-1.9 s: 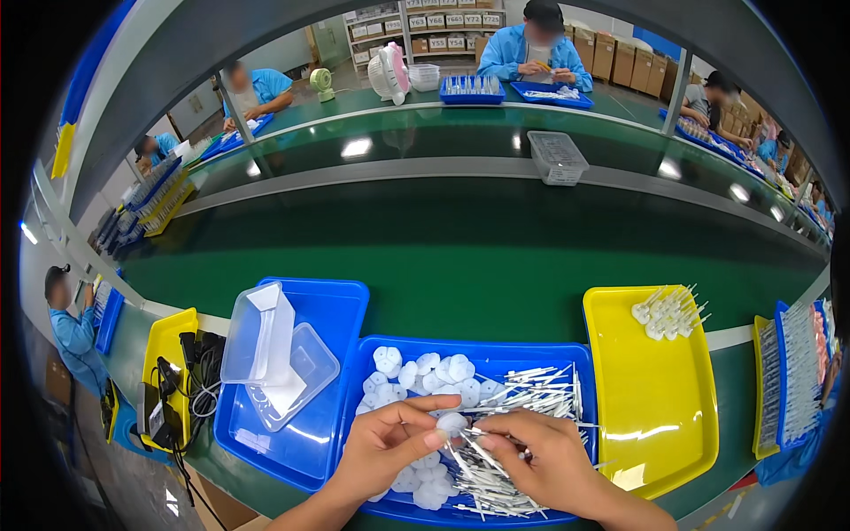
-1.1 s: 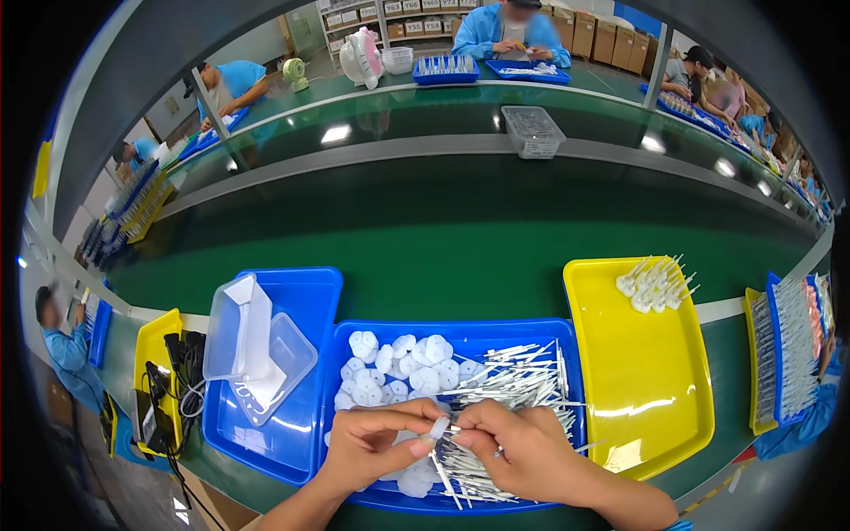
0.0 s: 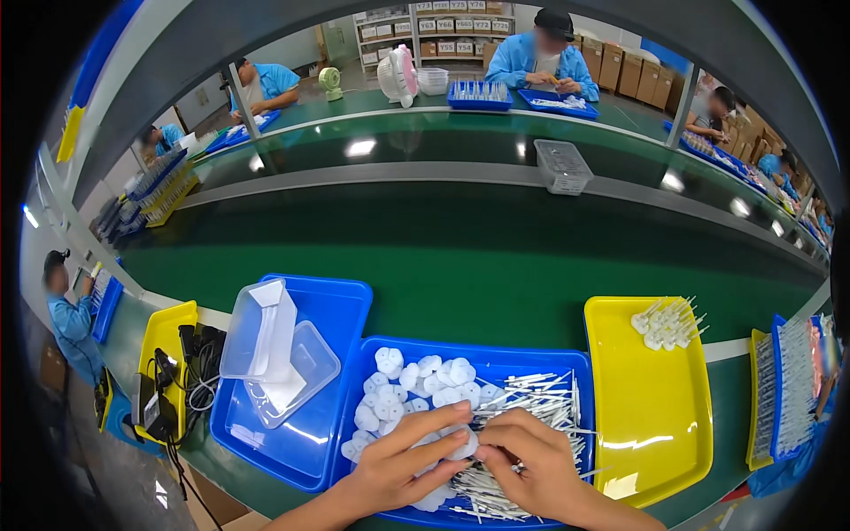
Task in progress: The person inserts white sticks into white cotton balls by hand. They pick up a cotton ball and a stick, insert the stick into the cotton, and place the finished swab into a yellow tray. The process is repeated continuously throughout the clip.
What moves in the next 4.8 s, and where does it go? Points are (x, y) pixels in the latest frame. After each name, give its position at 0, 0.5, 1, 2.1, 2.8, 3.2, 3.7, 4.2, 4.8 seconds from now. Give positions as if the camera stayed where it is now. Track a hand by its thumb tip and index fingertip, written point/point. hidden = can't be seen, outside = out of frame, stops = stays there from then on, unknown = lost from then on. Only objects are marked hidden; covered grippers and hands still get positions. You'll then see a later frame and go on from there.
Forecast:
white round cotton piece: (461, 442) (557, 349) (614, 321) stops
white round cotton piece: hidden hidden (389, 373) (414, 398) (459, 505) (458, 469) (456, 427) (447, 427) (453, 436)
bunch of white sticks: hidden hidden hidden (537, 378) (519, 418) (511, 432) (515, 428) (500, 448) (503, 448)
left hand: (463, 468)/(470, 440) (416, 409)/(406, 378) (397, 397)/(385, 366) (406, 400)/(418, 391) (452, 510)/(472, 498) (491, 511)/(509, 497) (441, 433)/(456, 408) (438, 445)/(439, 423) (445, 460)/(449, 435)
right hand: (479, 452)/(475, 439) (567, 361)/(567, 351) (623, 330)/(622, 327) (545, 388)/(549, 382) (526, 399)/(505, 389) (503, 442)/(483, 414) (503, 426)/(500, 410) (482, 456)/(480, 428) (478, 456)/(479, 440)

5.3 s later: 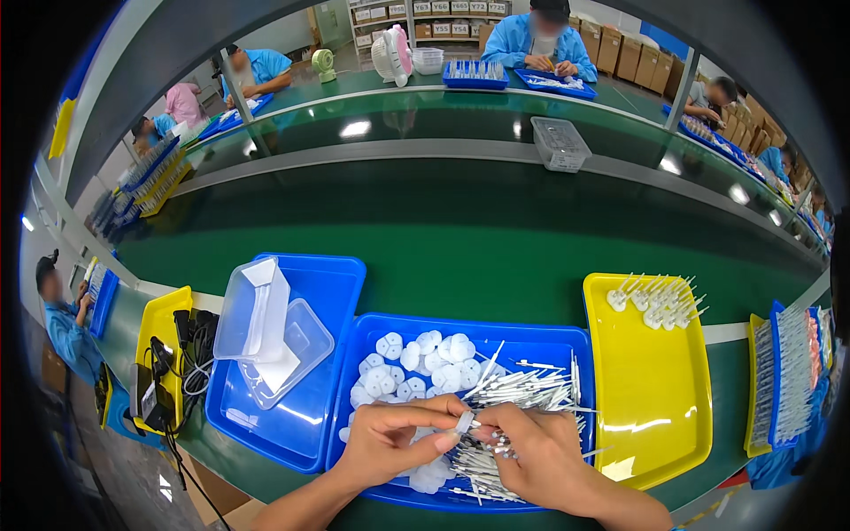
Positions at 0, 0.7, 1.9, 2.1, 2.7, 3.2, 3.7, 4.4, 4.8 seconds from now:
white round cotton piece: (465, 422) (458, 416) (450, 404) (447, 406) (453, 415) (463, 422) (453, 423) (446, 414) (446, 398)
bunch of white sticks: (499, 442) (509, 436) (502, 413) (507, 420) (505, 430) (498, 440) (509, 436) stops
left hand: (449, 446)/(461, 421) (460, 444)/(466, 415) (432, 406)/(439, 404) (436, 414)/(437, 406) (445, 439)/(448, 415) (447, 443)/(458, 425) (454, 446)/(457, 401) (443, 428)/(441, 388) (428, 406)/(437, 392)
right hand: (499, 447)/(484, 423) (481, 437)/(481, 417) (484, 424)/(479, 402) (480, 423)/(483, 410) (472, 432)/(480, 418) (477, 434)/(482, 419) (475, 435)/(477, 411) (481, 428)/(477, 415) (479, 425)/(472, 406)

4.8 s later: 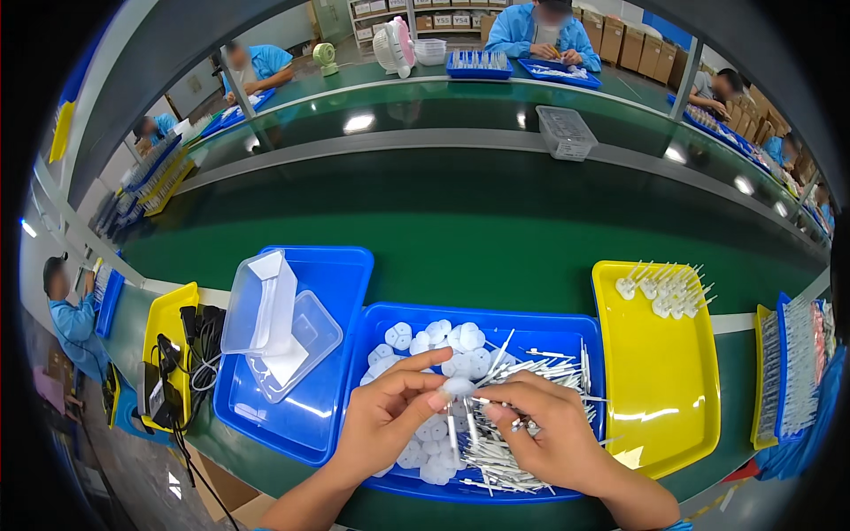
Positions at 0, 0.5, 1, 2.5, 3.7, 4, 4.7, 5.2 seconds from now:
white round cotton piece: (457, 388) (463, 404) (460, 403) (459, 411) (598, 300) (611, 295) (617, 288) (617, 288)
bunch of white sticks: (521, 421) (519, 429) (517, 427) (516, 431) (633, 310) (636, 296) (570, 390) (518, 426)
left hand: (439, 396)/(449, 382) (454, 425)/(455, 401) (452, 427)/(454, 401) (463, 433)/(469, 406) (435, 431)/(431, 394) (435, 429)/(432, 402) (428, 440)/(438, 420) (445, 400)/(457, 390)
right hand: (491, 415)/(483, 396) (479, 423)/(489, 410) (477, 424)/(485, 409) (483, 421)/(484, 408) (613, 310)/(616, 302) (624, 294)/(630, 298) (547, 382)/(537, 362) (495, 420)/(499, 401)

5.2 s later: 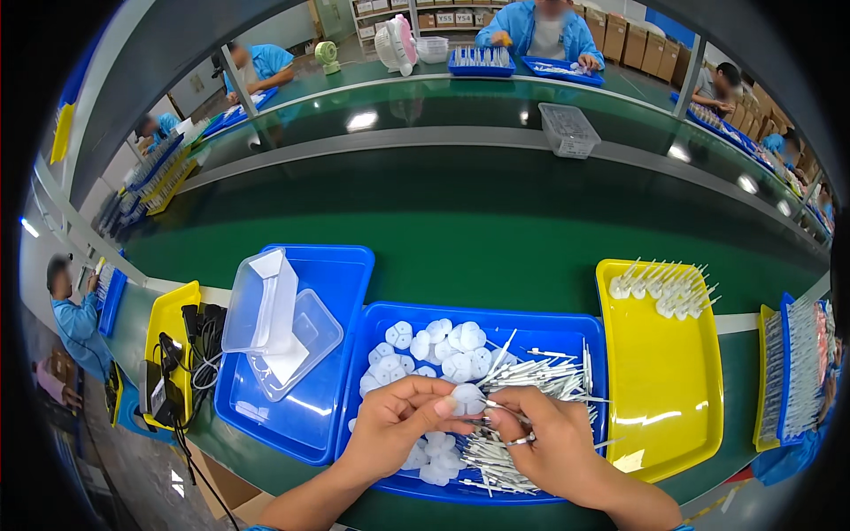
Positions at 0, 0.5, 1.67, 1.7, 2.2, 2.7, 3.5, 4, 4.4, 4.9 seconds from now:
bunch of white sticks: (518, 427) (500, 443) (515, 459) (516, 458) (526, 436) stops
white round cotton piece: (466, 400) (467, 404) (478, 418) (478, 418) (468, 414) (465, 422) (460, 405) (457, 402) (464, 401) (469, 411)
left hand: (445, 401)/(457, 390) (440, 404)/(447, 403) (462, 444)/(473, 420) (462, 444)/(472, 421) (470, 438)/(471, 398) (466, 442)/(470, 419) (445, 403)/(452, 405) (446, 416)/(446, 400) (455, 422)/(454, 401) (457, 435)/(462, 409)
right hand: (495, 421)/(499, 402) (508, 431)/(499, 406) (494, 432)/(496, 418) (492, 431)/(496, 416) (489, 431)/(493, 407) (490, 436)/(485, 418) (491, 424)/(490, 401) (491, 424)/(489, 409) (492, 423)/(502, 412) (487, 426)/(495, 422)

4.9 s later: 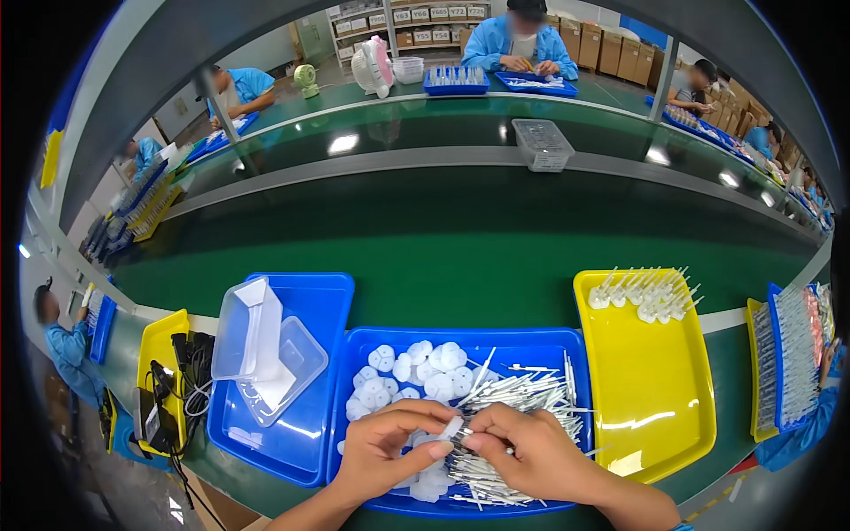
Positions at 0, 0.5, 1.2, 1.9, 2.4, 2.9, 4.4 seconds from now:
white round cotton piece: (452, 429) (461, 437) (443, 439) (427, 410) (439, 419) (440, 422) (443, 435)
left hand: (442, 453)/(445, 427) (447, 462)/(457, 440) (448, 455)/(457, 441) (418, 412)/(423, 392) (433, 436)/(435, 417) (438, 447)/(439, 423) (455, 461)/(453, 423)
right hand: (470, 442)/(478, 438) (475, 448)/(477, 437) (471, 450)/(469, 432) (484, 428)/(471, 414) (475, 438)/(476, 425) stops

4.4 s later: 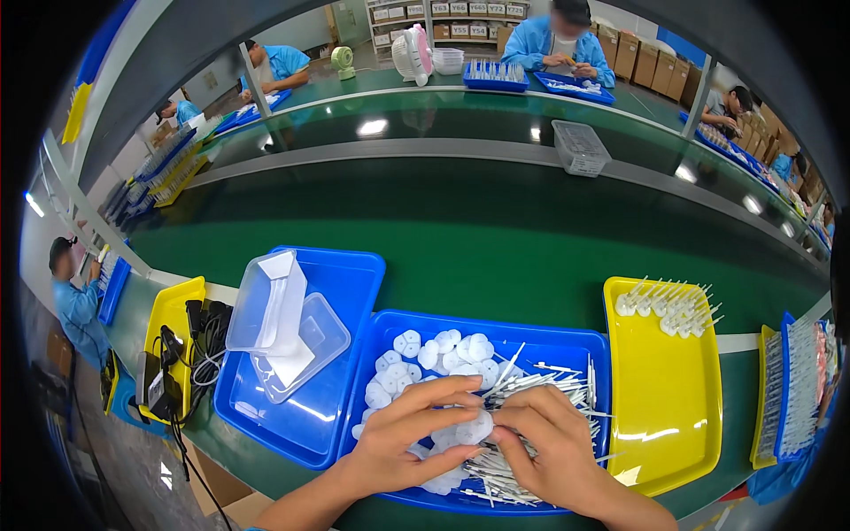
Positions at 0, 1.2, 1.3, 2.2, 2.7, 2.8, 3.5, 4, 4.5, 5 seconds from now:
white round cotton piece: (473, 426) (627, 331) (652, 332) (654, 325) stops
bunch of white sticks: hidden hidden hidden (528, 376) (525, 383) (514, 385) (495, 388) (529, 347) (526, 369) (564, 359)
left hand: (475, 454)/(480, 415) (466, 450)/(458, 419) (458, 454)/(450, 424) (429, 392)/(437, 381) (434, 385)/(442, 390) (432, 384)/(441, 383) (438, 390)/(435, 404) (480, 404)/(468, 402) (472, 393)/(472, 382) (452, 411)/(454, 386)
right hand: (498, 433)/(498, 420) (642, 340)/(644, 335) (663, 334)/(664, 336) (565, 388)/(555, 369) (539, 396)/(536, 388) (523, 393)/(521, 387) (514, 384)/(506, 380) (540, 355)/(539, 348) (531, 376)/(539, 367) (557, 373)/(556, 369)

